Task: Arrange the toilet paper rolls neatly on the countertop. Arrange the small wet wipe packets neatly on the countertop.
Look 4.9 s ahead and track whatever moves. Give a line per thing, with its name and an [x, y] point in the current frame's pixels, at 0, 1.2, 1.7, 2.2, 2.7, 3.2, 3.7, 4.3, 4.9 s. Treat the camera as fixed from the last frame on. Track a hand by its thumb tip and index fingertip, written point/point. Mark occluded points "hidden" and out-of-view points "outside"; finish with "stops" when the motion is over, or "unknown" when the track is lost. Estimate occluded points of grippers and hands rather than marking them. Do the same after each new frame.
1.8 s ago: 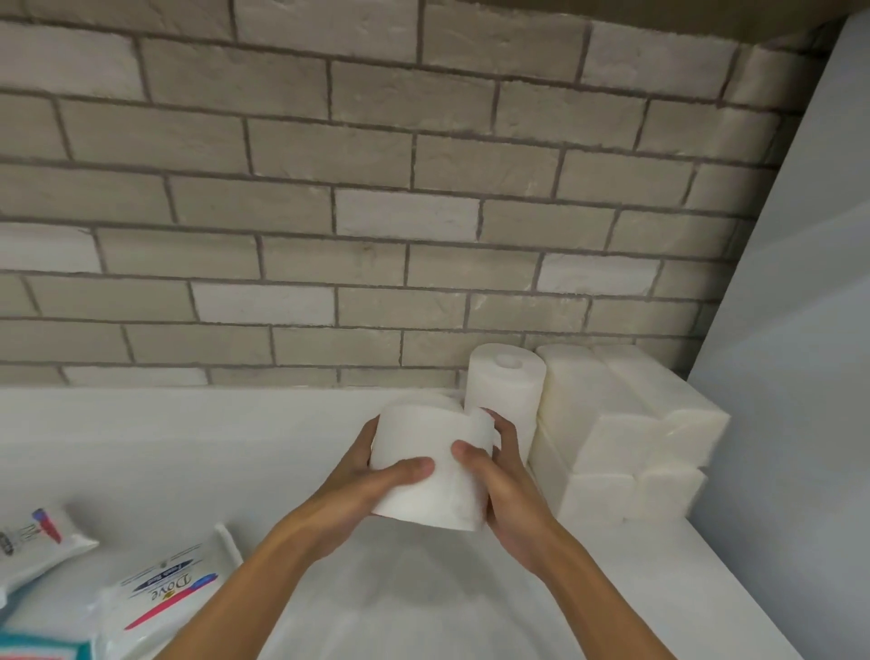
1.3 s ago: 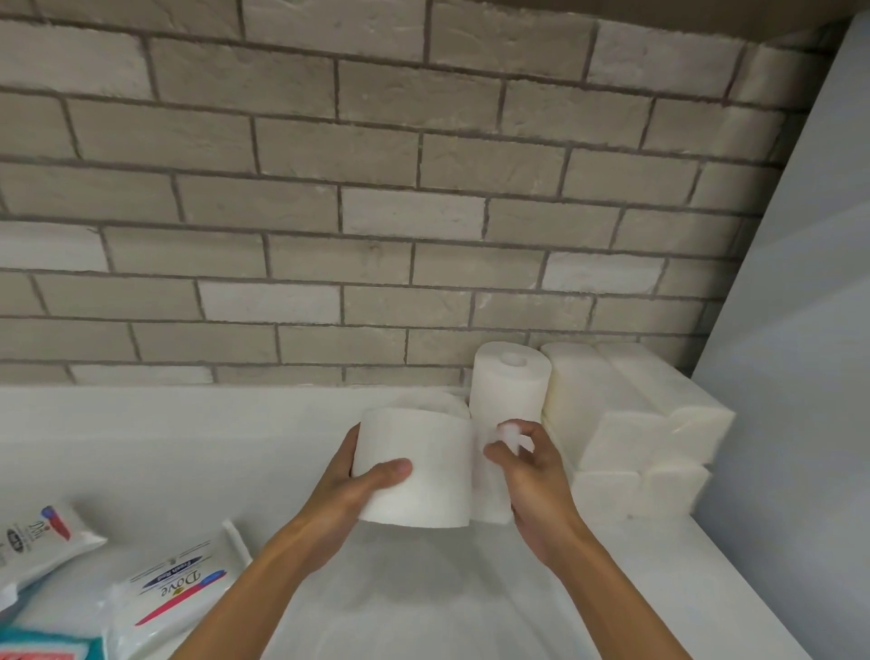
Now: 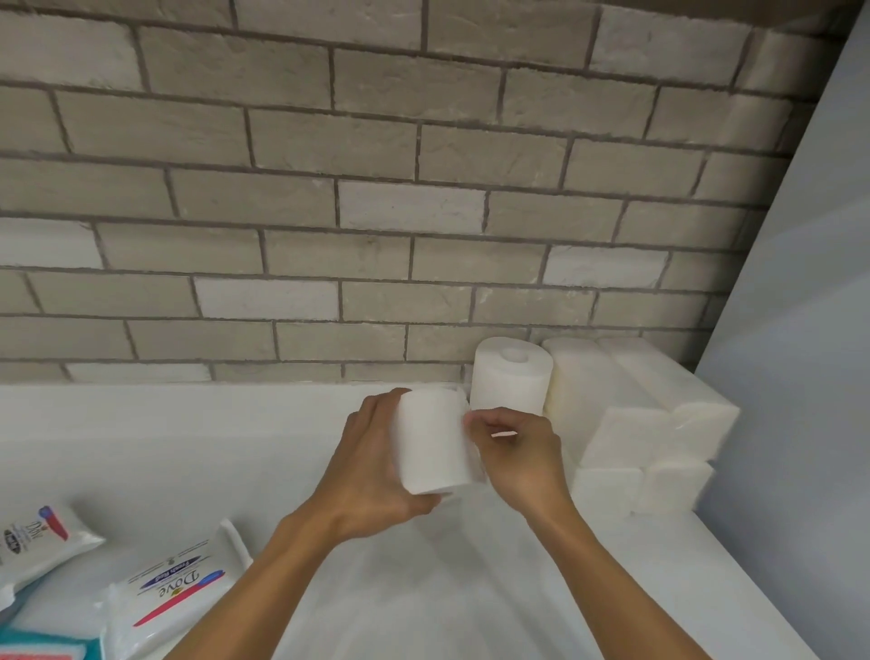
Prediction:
white toilet paper roll: [432, 440] [435, 382] [432, 368] [433, 377] stops
left hand: [448, 499]/[424, 391] [406, 376]/[401, 348] [390, 339]/[394, 336] [392, 354]/[410, 373] [391, 359]/[417, 367] [390, 374]/[403, 371] [283, 446]/[309, 439] [99, 578]/[115, 584] [76, 656]/[87, 644]
right hand: [471, 410]/[464, 419] [429, 364]/[478, 353] [418, 397]/[456, 351] [421, 402]/[434, 368] [424, 402]/[456, 359] [432, 408]/[458, 377] [350, 465]/[338, 455] [228, 604]/[216, 592] outside/[226, 651]

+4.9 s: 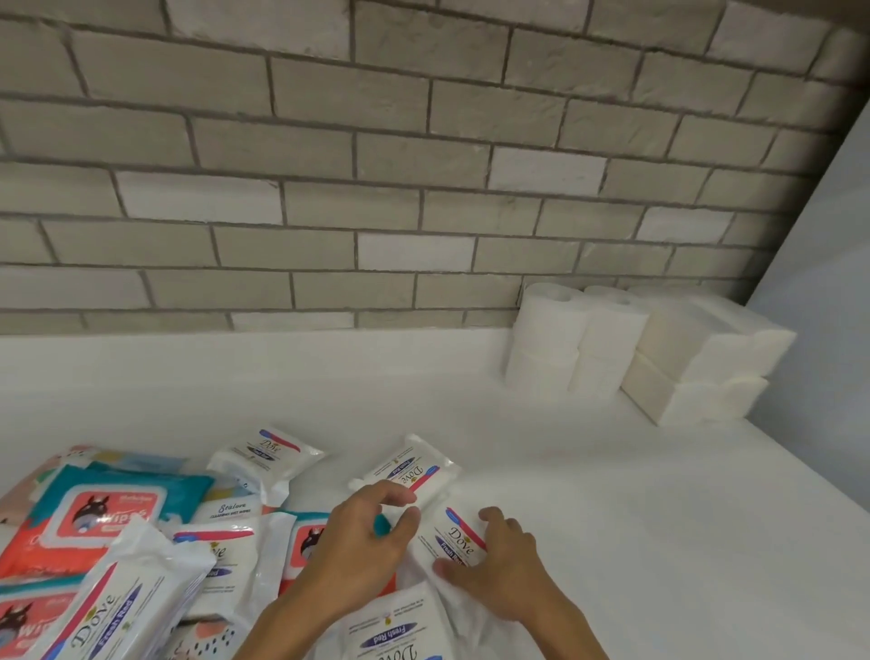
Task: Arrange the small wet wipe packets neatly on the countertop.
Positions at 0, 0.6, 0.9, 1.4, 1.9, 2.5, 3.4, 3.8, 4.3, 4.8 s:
small white Dove wipe packet: [455, 544] [491, 541] [455, 545] [335, 535] [313, 537] [302, 523] [320, 459] [342, 439] [344, 427] [396, 373]
small white Dove wipe packet: [406, 474] [406, 474] [406, 474] [406, 474] [403, 465] [407, 467] [428, 439] [463, 383] [464, 379] [468, 378]
left hand: [414, 504]/[416, 498] [432, 494]/[425, 477] [460, 509]/[442, 467] [340, 501]/[314, 490] [312, 515]/[292, 500] [298, 497]/[279, 492] [317, 446]/[291, 446] [334, 431]/[321, 435] [336, 420]/[324, 425] [386, 385]/[385, 378]
right hand: [432, 557]/[477, 511] [486, 561]/[488, 512] [466, 555]/[442, 499] [433, 467]/[452, 489] [413, 464]/[418, 439] [416, 453]/[464, 429] [426, 440]/[454, 412] [462, 376]/[481, 370] [475, 370]/[490, 366] [464, 380]/[470, 367]

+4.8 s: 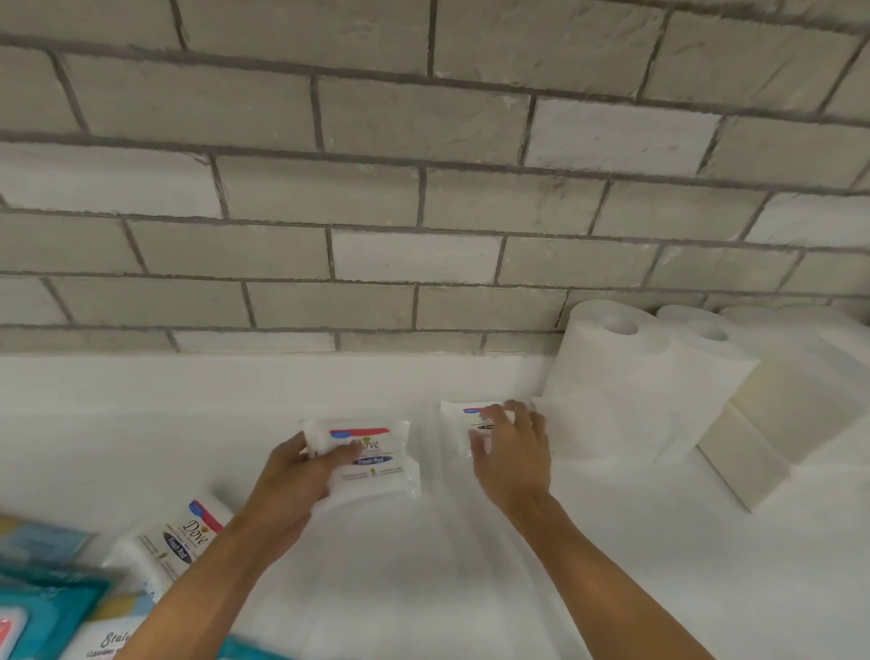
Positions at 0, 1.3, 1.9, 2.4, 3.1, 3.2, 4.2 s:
small white Dove wipe packet: [363, 459] [417, 423] stops
small white Dove wipe packet: [483, 427] [499, 421] [507, 422] stops
left hand: [359, 454]/[361, 439] [410, 413]/[392, 417] [558, 405]/[542, 370] [575, 392]/[560, 389] [548, 326]/[545, 320] [551, 321]/[547, 317] [625, 397]/[609, 312]
right hand: [477, 434]/[486, 413] [483, 441]/[477, 414] [616, 404]/[596, 386] [639, 399]/[652, 365] [625, 371]/[619, 313] [622, 364]/[615, 308] [602, 351]/[617, 289]

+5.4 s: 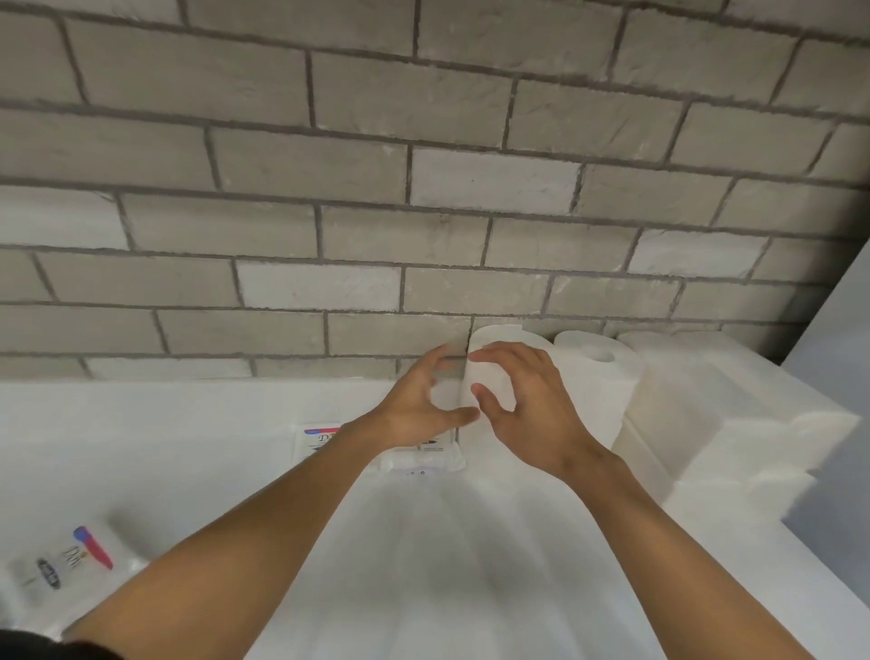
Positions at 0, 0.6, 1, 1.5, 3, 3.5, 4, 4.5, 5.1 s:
left hand: [482, 412]/[454, 346] [298, 493]/[317, 438] outside outside outside outside outside outside outside
right hand: [477, 385]/[471, 354] [352, 476]/[341, 453] outside outside outside outside outside outside outside

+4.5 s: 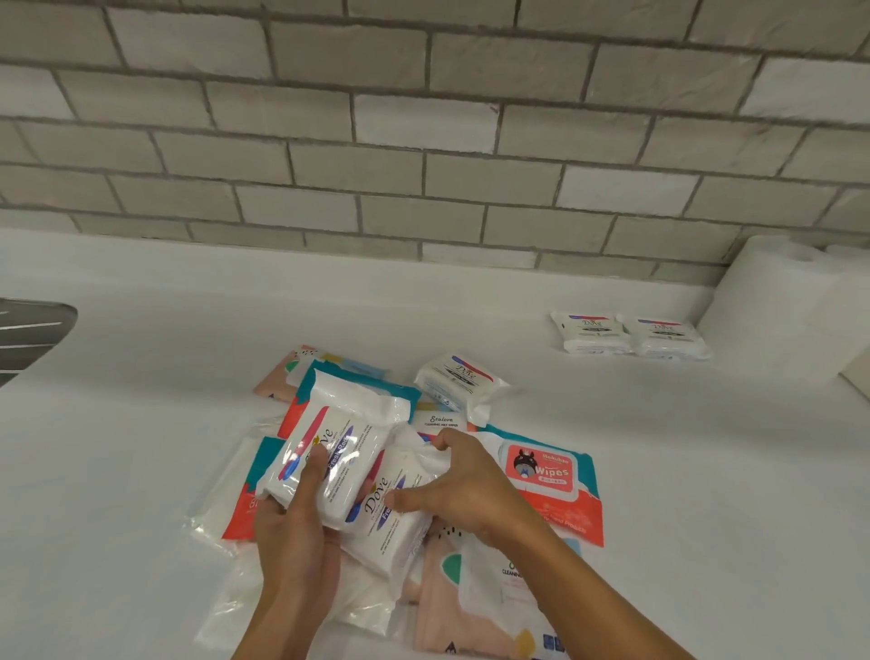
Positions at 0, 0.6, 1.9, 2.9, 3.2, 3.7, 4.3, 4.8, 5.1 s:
small white Dove wipe packet: [336, 444] [429, 408] [590, 302] [603, 310] stops
small white Dove wipe packet: [394, 502] [552, 423] [672, 321] stops
left hand: [323, 448]/[315, 442] [430, 415]/[433, 398] [593, 300]/[592, 295] [598, 304]/[586, 300] [593, 307]/[570, 301] [593, 308]/[591, 306] [578, 319]/[562, 303] [506, 365]/[509, 348] [443, 403]/[450, 383]
right hand: [383, 500]/[416, 445] [559, 430]/[585, 409] [687, 321]/[707, 331] [620, 313]/[633, 302] [614, 313]/[628, 305] [622, 349]/[627, 325] [618, 339]/[614, 327] [583, 381]/[578, 370] [527, 428]/[522, 410]

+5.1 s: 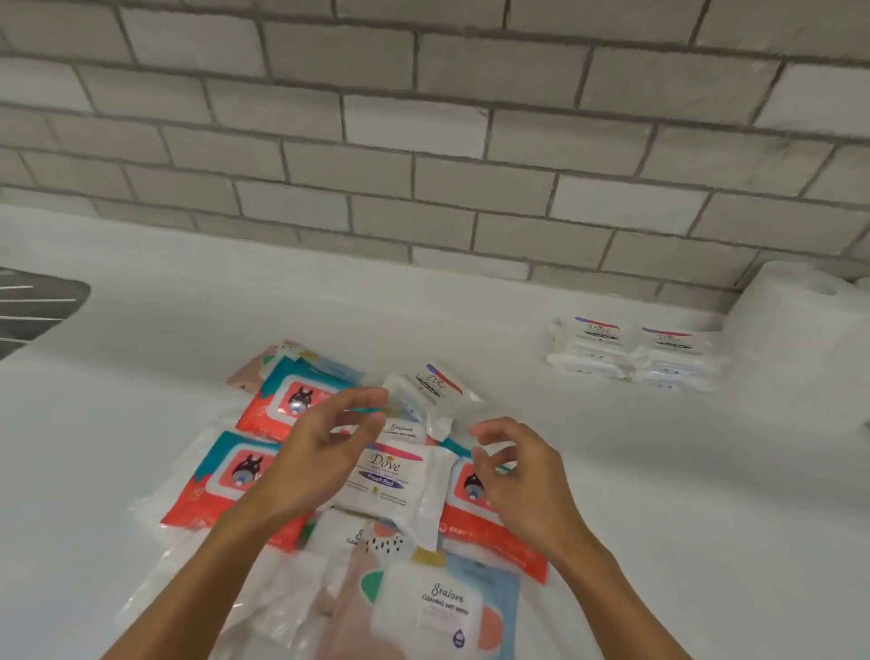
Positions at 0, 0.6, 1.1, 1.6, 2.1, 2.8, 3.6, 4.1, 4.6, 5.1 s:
small white Dove wipe packet: [389, 476] [386, 478] [393, 472] [351, 452] [333, 415] [352, 405] [469, 367] [544, 343] [588, 320] [595, 311]
small white Dove wipe packet: [432, 395] [432, 395] [432, 395] [432, 395] [429, 391] [452, 384] [607, 363] [680, 326] [679, 334] [684, 330]
left hand: [382, 414]/[393, 394] [340, 439]/[338, 402] [342, 437]/[343, 404] [336, 431]/[337, 415] [316, 397]/[309, 387] [338, 389]/[333, 383] [463, 348]/[450, 344] [545, 332]/[531, 325] [591, 306]/[577, 303] [594, 292]/[580, 293]
right hand: [473, 449]/[470, 429] [370, 481]/[406, 448] [374, 471]/[406, 447] [363, 403]/[355, 427] [414, 377]/[455, 396] [433, 381]/[494, 360] [613, 351]/[633, 346] [689, 305]/[701, 311] [705, 323]/[726, 308] [707, 332]/[707, 318]

